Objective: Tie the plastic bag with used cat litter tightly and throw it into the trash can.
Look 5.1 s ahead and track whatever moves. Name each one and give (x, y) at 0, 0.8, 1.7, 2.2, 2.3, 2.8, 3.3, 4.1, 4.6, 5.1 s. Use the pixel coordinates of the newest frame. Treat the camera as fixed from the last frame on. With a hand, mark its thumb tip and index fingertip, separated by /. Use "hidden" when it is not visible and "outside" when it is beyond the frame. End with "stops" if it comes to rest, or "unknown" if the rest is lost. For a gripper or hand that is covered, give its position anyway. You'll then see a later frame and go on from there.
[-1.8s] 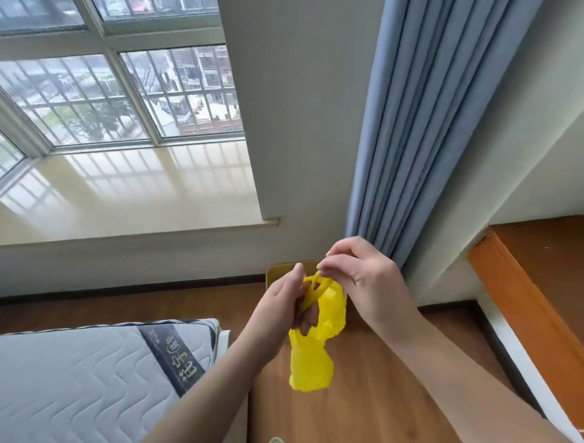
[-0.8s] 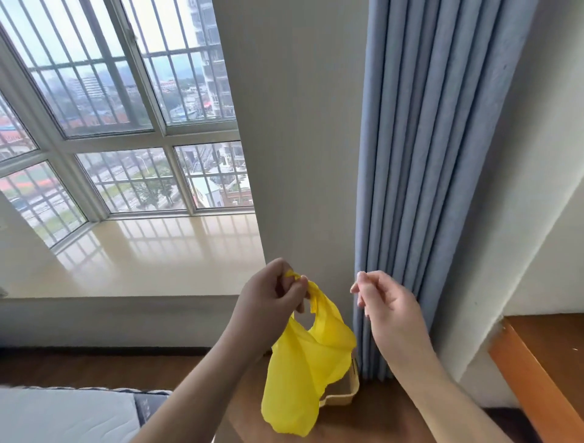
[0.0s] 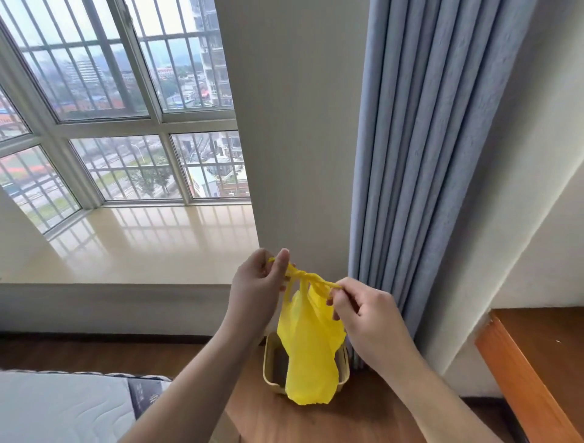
yellow plastic bag: (310, 340) (326, 367) outside outside outside hidden hidden hidden hidden hidden
left hand: (286, 248)/(278, 275) (268, 271)/(256, 284) outside outside outside unknown
right hand: (332, 287)/(331, 307) (412, 311)/(393, 319) outside outside outside unknown

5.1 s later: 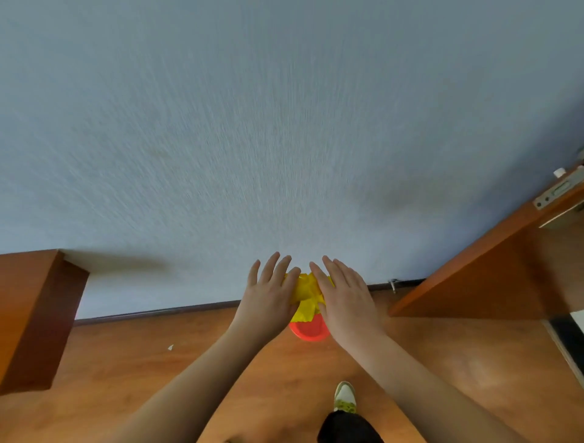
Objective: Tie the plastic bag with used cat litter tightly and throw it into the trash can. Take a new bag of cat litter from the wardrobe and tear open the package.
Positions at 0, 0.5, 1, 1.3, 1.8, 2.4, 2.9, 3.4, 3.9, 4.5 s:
yellow plastic bag: (307, 295) (327, 280) (323, 307) (322, 302) (315, 300) (311, 309) stops
left hand: (299, 299)/(292, 274) (309, 279)/(310, 263) (304, 312)/(309, 292) (311, 307)/(311, 290) (309, 308)/(308, 294) (307, 310)/(304, 301) (306, 313)/(302, 307) (307, 310)/(303, 299) (307, 303)/(300, 289) (329, 272)/(307, 254)
right hand: (317, 302)/(314, 265) (336, 278)/(330, 250) (332, 312)/(327, 284) (327, 310)/(324, 283) (319, 308)/(317, 289) (315, 313)/(313, 299) (314, 313)/(313, 300) (313, 309)/(314, 296) (314, 302)/(316, 295) (331, 276)/(331, 262)

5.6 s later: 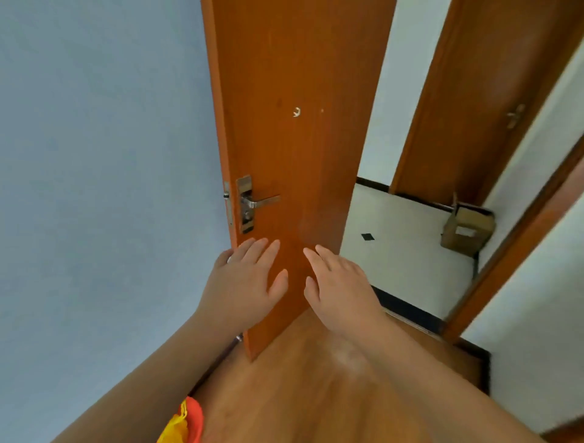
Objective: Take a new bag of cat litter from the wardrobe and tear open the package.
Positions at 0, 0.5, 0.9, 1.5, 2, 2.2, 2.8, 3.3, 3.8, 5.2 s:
left hand: (291, 267)/(281, 234) outside/(561, 307) outside outside outside outside outside outside outside outside
right hand: (299, 276)/(303, 244) outside outside outside outside outside outside outside outside outside

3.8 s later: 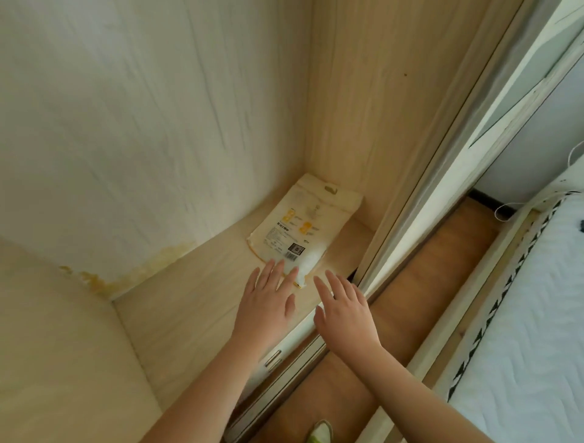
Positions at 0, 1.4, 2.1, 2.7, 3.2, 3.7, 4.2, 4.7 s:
cream and yellow cat litter bag: (303, 226) (304, 226) (312, 223) (313, 253) (363, 271) (489, 384) outside hidden
left hand: (289, 295)/(291, 271) (293, 270)/(293, 253) (288, 258)/(287, 239) (319, 244)/(322, 215) (405, 241)/(406, 195) outside outside unknown
right hand: (318, 311)/(318, 280) (308, 253)/(317, 254) (304, 270)/(307, 266) (340, 310)/(349, 315) (395, 364)/(404, 367) outside outside unknown

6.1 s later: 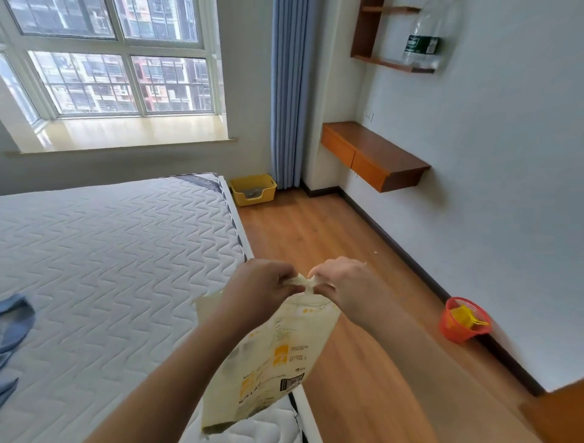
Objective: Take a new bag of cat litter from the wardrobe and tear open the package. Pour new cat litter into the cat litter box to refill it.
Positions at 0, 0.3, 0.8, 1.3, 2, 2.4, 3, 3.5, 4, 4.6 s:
cream and yellow cat litter bag: (269, 347) (313, 314) (412, 237) (425, 212) (336, 176) (324, 153) (319, 130) (291, 110) (283, 107) (288, 103)
left hand: (304, 281)/(295, 278) (330, 260)/(322, 257) (410, 217)/(398, 219) (386, 196)/(388, 196) (327, 151)/(329, 153) (316, 135)/(317, 137) (304, 121)/(296, 113) (278, 113)/(277, 113) (275, 106)/(273, 106) (278, 105)/(276, 109)
right hand: (310, 284)/(309, 274) (341, 258)/(342, 262) (415, 211)/(414, 215) (427, 184)/(427, 185) (356, 162)/(354, 157) (324, 139)/(320, 138) (312, 117)/(309, 118) (296, 92)/(293, 93) (276, 86)/(272, 80) (282, 94)/(282, 95)

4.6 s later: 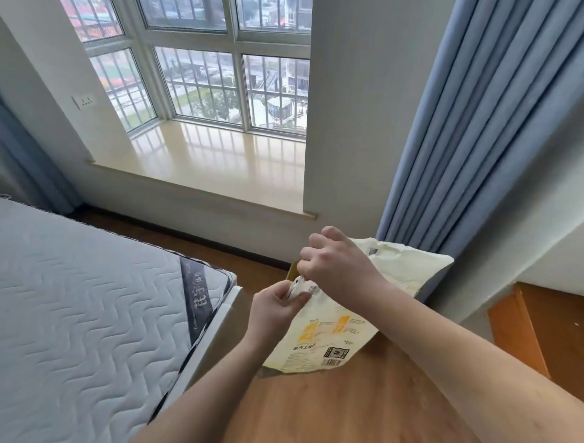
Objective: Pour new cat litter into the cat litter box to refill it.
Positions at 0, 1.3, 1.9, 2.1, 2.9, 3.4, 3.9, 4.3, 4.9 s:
cream and yellow cat litter bag: (342, 311) (304, 236) (314, 251) (313, 259) (296, 269) (299, 275) (299, 273) stops
left hand: (309, 292)/(292, 307) (282, 241)/(280, 244) (280, 262)/(278, 253) (273, 268)/(274, 265) (268, 265)/(268, 266) (272, 268)/(272, 267) (276, 270)/(271, 261) (271, 269)/(270, 266) (268, 263)/(269, 263)
right hand: (331, 271)/(323, 284) (302, 230)/(295, 231) (300, 244)/(299, 244) (300, 247)/(301, 249) (294, 257)/(294, 257) (283, 265)/(285, 267) (287, 261)/(286, 262) (291, 254)/(289, 255) (294, 256)/(293, 255)

